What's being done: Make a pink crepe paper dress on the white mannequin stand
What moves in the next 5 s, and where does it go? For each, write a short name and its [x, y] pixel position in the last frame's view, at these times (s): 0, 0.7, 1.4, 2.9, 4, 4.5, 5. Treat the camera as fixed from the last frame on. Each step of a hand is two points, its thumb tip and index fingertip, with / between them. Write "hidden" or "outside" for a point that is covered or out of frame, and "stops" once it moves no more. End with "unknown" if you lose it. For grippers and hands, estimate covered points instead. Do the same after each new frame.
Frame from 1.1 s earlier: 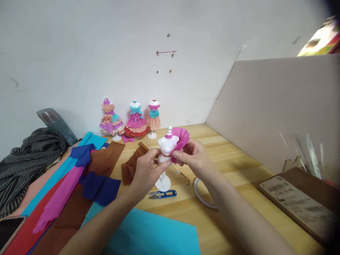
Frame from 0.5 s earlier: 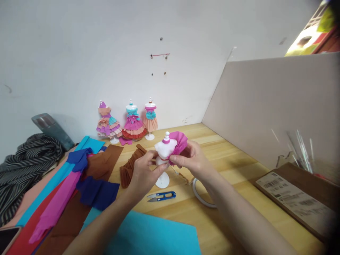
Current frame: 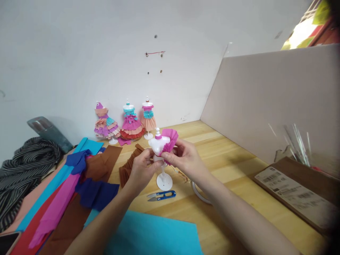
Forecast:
white mannequin stand: [160, 154] [156, 150] [148, 147] [157, 147] stops
pink crepe paper fan ruffle: [170, 140] [166, 138] [154, 134] [168, 131] stops
pleated brown crepe paper: [129, 166] [129, 166] [129, 166] [128, 170] [127, 174] [125, 181] [126, 185]
left hand: [164, 161]/[162, 154] [161, 157]/[158, 149] [153, 152]/[148, 146] [123, 180]/[123, 184] [126, 174]/[124, 177] [125, 176]/[126, 172] [131, 181]/[132, 178]
right hand: [159, 153]/[161, 149] [163, 150]/[159, 134] [155, 158]/[152, 150] [166, 171]/[168, 172] [131, 154]/[134, 151] unknown

